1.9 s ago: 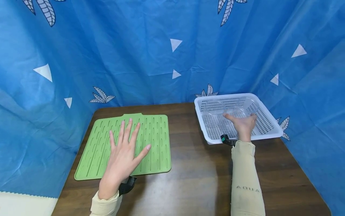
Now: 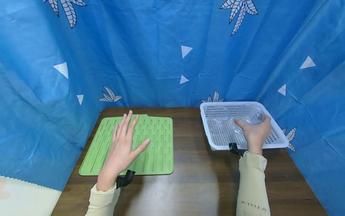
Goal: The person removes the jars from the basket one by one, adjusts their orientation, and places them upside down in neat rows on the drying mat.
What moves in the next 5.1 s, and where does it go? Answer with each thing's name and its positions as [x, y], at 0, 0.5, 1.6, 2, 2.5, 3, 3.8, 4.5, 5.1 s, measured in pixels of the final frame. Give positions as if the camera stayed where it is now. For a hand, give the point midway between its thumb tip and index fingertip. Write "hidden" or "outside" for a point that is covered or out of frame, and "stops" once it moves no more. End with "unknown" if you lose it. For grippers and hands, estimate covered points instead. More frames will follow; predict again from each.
clear plastic jar: [250, 118] [243, 105] [198, 107] [189, 112] [187, 116] [184, 118] [182, 123] [180, 123] [166, 113]
left hand: [142, 129] [142, 127] [164, 114] [173, 115] [175, 118] [169, 120] [164, 123] [162, 122] [152, 125]
right hand: [251, 116] [243, 102] [190, 104] [177, 111] [177, 112] [173, 123] [201, 119] [196, 122] [181, 110]

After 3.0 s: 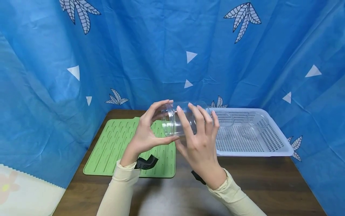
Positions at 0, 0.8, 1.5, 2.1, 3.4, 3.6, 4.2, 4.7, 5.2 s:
clear plastic jar: [186, 119] [184, 124] [184, 125] [171, 114] [126, 113] [120, 114] [115, 122] [112, 124] [112, 124]
left hand: [172, 120] [167, 123] [165, 122] [155, 126] [114, 163] [113, 164] [112, 166] unknown
right hand: [176, 124] [203, 120] [198, 123] [184, 112] [122, 107] [116, 110] [109, 115] [105, 119] [104, 117]

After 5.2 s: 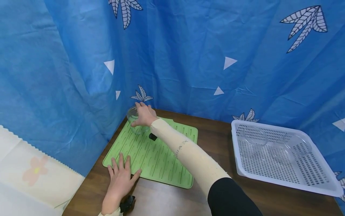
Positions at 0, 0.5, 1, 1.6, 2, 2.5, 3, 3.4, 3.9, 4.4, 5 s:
clear plastic jar: [254, 141] [254, 141] [254, 141] [254, 141] [254, 141] [254, 141] [254, 141] [254, 141] [256, 138] [256, 137] [262, 138]
left hand: [132, 165] [134, 167] [133, 170] [135, 170] stops
right hand: [131, 113] [136, 110] [149, 98] [203, 92] [246, 92] [276, 109] [273, 124] [263, 131] [261, 139] [258, 139] [265, 137]

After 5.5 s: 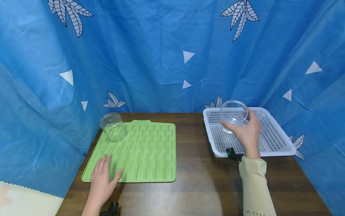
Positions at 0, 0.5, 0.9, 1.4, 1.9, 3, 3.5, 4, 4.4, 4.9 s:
clear plastic jar: [233, 116] [232, 112] [214, 108] [196, 111] [189, 115] [184, 121] [177, 118] [159, 108] [144, 106] [138, 112]
left hand: [115, 163] [122, 139] [142, 121] [170, 111] [181, 116] [169, 120] [156, 120] [127, 134] [108, 151] [100, 169]
right hand: [235, 114] [231, 110] [213, 107] [187, 110] [178, 114] [197, 120] [191, 115] [164, 103] [145, 102] [138, 108]

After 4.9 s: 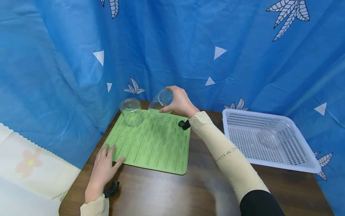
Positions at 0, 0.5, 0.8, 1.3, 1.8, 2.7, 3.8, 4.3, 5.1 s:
clear plastic jar: [161, 103] [155, 108] [154, 111] [155, 114] stops
right hand: [161, 99] [153, 104] [152, 106] [151, 109] [150, 113] [149, 104] [223, 57] [269, 63] [306, 105]

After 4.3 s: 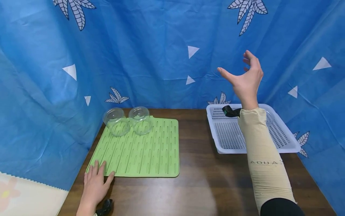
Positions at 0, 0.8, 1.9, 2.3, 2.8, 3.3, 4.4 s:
clear plastic jar: [256, 123] [256, 123] [256, 123] [259, 121] [260, 121] [260, 120] [246, 92]
right hand: [235, 58] [276, 92] [267, 113] [267, 115] [265, 116] [266, 114] [246, 89]

